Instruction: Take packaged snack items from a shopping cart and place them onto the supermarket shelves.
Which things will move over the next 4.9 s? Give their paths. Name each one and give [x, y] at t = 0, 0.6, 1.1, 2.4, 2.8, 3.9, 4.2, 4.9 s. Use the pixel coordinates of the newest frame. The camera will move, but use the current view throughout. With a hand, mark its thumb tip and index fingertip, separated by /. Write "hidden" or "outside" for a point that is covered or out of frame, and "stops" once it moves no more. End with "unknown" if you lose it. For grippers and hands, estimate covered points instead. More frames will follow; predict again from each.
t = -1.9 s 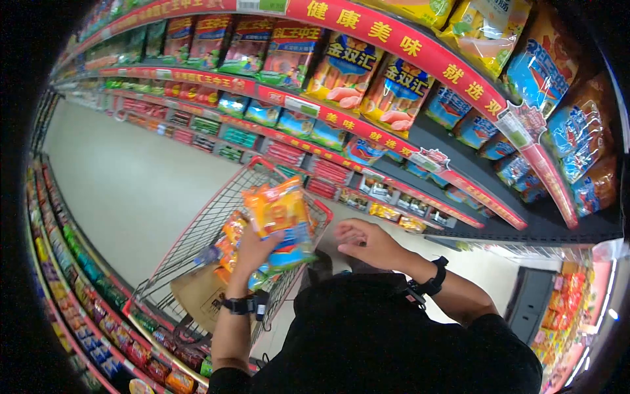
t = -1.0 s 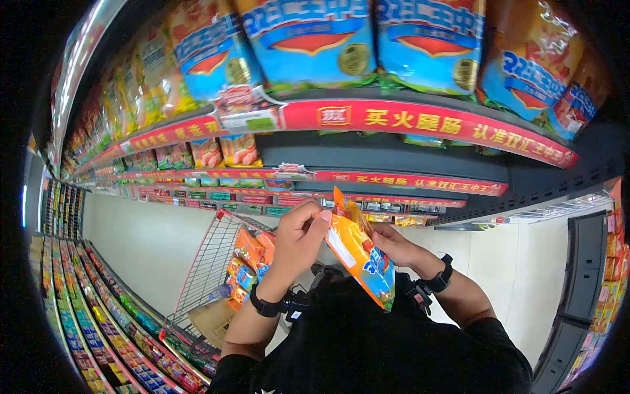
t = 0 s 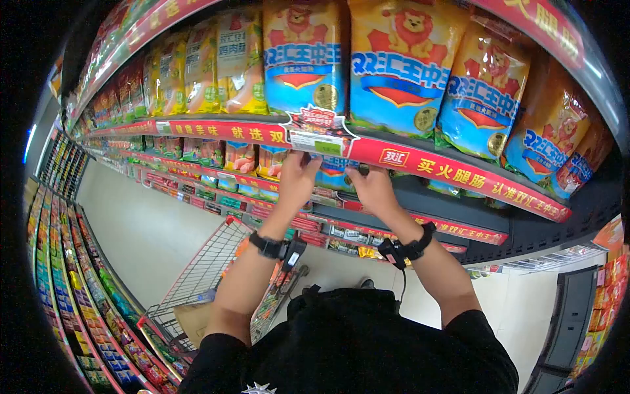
orange and blue sausage pack: [334, 169] [333, 164] [333, 151] stops
orange sausage pack with red window: hidden hidden hidden [257, 257] [257, 258] [335, 268] [409, 271] [445, 291]
left hand: [322, 160]/[318, 143] [329, 167]/[318, 145] [324, 201]/[314, 177] [275, 268]/[277, 272] [271, 266]/[271, 269] [332, 283]/[342, 283] [387, 279]/[390, 258] [461, 296]/[459, 287]
right hand: [352, 169]/[356, 152] [345, 168]/[351, 152] [343, 185]/[347, 164] [321, 290]/[317, 288] [327, 294]/[324, 294] [341, 284]/[343, 263] [412, 277]/[408, 260] [461, 270]/[438, 266]

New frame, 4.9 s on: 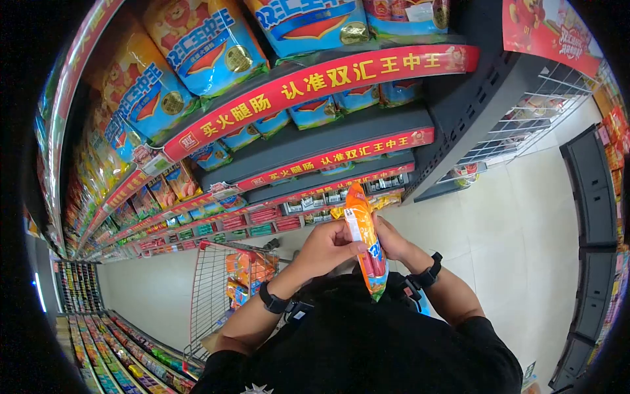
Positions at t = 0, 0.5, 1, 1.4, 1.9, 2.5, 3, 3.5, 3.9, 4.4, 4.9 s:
orange sausage pack with red window: [366, 241] [359, 242] [358, 243] [360, 246] [324, 237] [275, 230] [264, 217] [282, 211] [280, 212] [287, 212] [287, 210]
left hand: [363, 246]/[363, 235] [355, 244]/[356, 238] [355, 243]/[356, 239] [357, 244]/[357, 240] [307, 237]/[310, 236] [264, 232]/[262, 225] [248, 215]/[246, 210] [260, 230]/[256, 218] [250, 230]/[245, 223] [267, 231]/[265, 223] [268, 237]/[266, 227]
right hand: [372, 212]/[350, 217] [361, 211]/[341, 223] [358, 214]/[341, 227] [361, 215]/[340, 227] [326, 230]/[324, 224] [280, 236]/[281, 228] [276, 212]/[277, 204] [288, 201]/[295, 200] [289, 206]/[297, 202] [288, 205]/[297, 202] [292, 204]/[296, 194]

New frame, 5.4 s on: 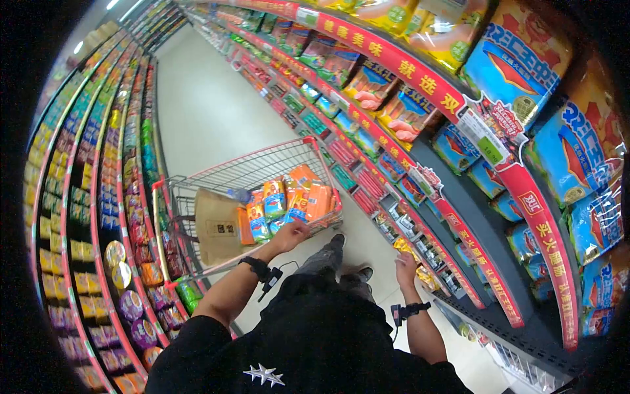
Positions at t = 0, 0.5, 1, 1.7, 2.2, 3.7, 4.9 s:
orange and blue sausage pack: hidden hidden hidden [266, 219] [276, 181] [432, 282] [429, 197]
left hand: [307, 234]/[308, 233] [258, 242]/[260, 240] [263, 222]/[263, 226] [274, 218]/[273, 220] [273, 186]/[274, 193] [439, 272]/[440, 257] [412, 203]/[419, 189]
right hand: [398, 256]/[404, 247] [351, 252]/[351, 243] [277, 219]/[278, 216] [269, 219]/[271, 219] [284, 202]/[286, 200] [456, 248]/[431, 227] [431, 212]/[446, 192]

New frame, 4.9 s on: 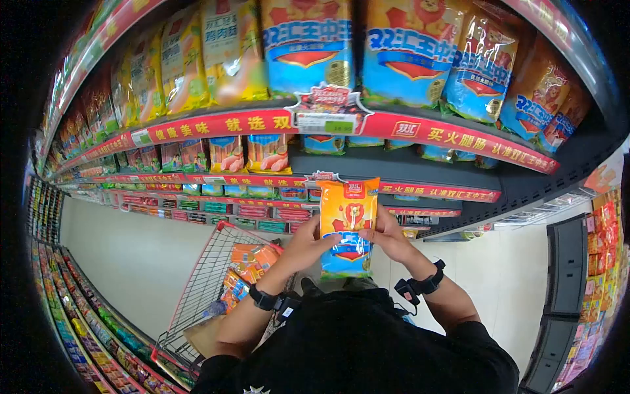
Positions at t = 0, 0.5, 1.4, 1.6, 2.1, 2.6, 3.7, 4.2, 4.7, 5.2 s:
orange and blue sausage pack: [348, 227] [380, 165] [372, 163] [373, 163] [376, 162] [383, 165] [369, 150] stops
orange sausage pack with red window: hidden hidden hidden hidden hidden [280, 275] [280, 275] [280, 275] [278, 267] [242, 271]
left hand: [341, 237]/[337, 219] [373, 153]/[366, 140] [369, 183]/[370, 172] [372, 187]/[373, 173] [373, 199]/[372, 179] [380, 214]/[380, 195] [257, 298]/[257, 297] [276, 268]/[273, 264] [277, 270]/[276, 267] [246, 281]/[243, 274]
right hand: [360, 231]/[359, 202] [398, 161]/[397, 144] [385, 166]/[388, 154] [388, 165]/[391, 153] [387, 178]/[398, 153] [389, 184]/[408, 151] [299, 290]/[294, 284] [319, 296]/[318, 292] [324, 303]/[323, 299] [303, 298]/[301, 294]

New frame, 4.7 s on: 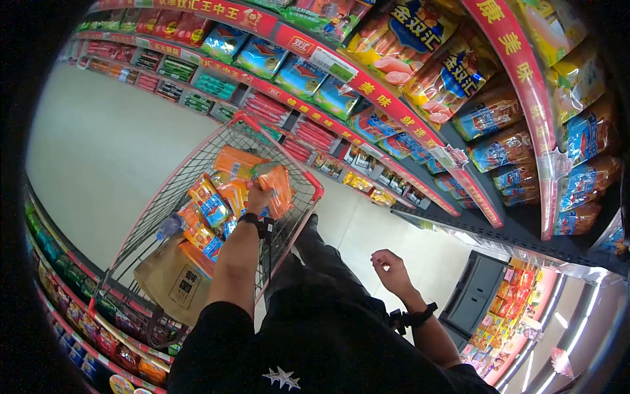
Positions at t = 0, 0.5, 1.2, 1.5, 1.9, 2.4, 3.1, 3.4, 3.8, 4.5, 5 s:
orange sausage pack with red window: [275, 187] [282, 199] [483, 251] [492, 253] [496, 257] [482, 253] [440, 262] [433, 269] [429, 275] [425, 215] [433, 187]
left hand: [271, 189]/[269, 185] [281, 217]/[273, 202] [472, 257]/[471, 232] [493, 240]/[490, 222] [504, 235]/[502, 227] [497, 234]/[493, 227] [473, 227]/[479, 212] [473, 225]/[474, 219] [478, 231]/[462, 239] [430, 221]/[423, 206] [437, 191]/[432, 178]
right hand: [374, 263]/[374, 258] [369, 259]/[364, 252] [487, 256]/[483, 236] [496, 262]/[491, 240] [499, 262]/[493, 241] [483, 257]/[475, 236] [453, 240]/[424, 234] [450, 238]/[416, 240] [437, 241]/[404, 244] [442, 219]/[430, 214] [442, 202]/[440, 194]

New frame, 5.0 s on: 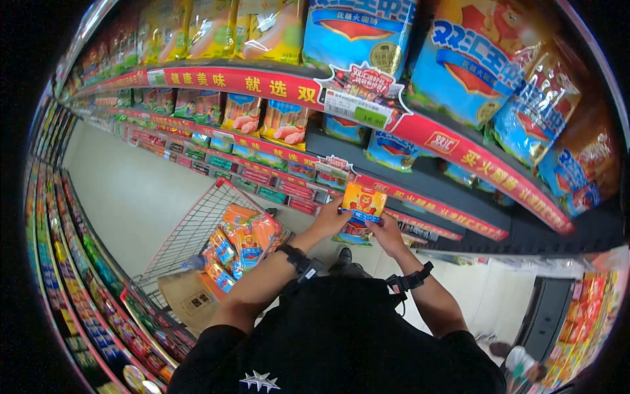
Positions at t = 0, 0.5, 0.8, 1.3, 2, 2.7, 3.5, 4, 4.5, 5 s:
orange sausage pack with red window: [360, 211] [369, 206] [367, 210] [368, 205] [371, 203] [368, 206] [356, 196] stops
orange and blue sausage pack: hidden hidden hidden hidden hidden hidden [246, 275] [246, 275] [246, 271] [244, 248]
left hand: [351, 212]/[351, 201] [367, 193]/[363, 187] [362, 194]/[359, 188] [364, 189]/[360, 184] [365, 196]/[361, 185] [367, 235]/[363, 218] [243, 266]/[243, 263] [253, 273]/[251, 274] [258, 269]/[256, 269] [237, 258]/[237, 256]
right hand: [367, 223]/[368, 217] [377, 201]/[378, 201] [377, 224]/[375, 215] [377, 228]/[373, 231] [376, 197]/[375, 190] [383, 201]/[390, 192] [368, 241]/[370, 237] [275, 278]/[277, 277] [284, 278]/[285, 277] [281, 258]/[282, 255]

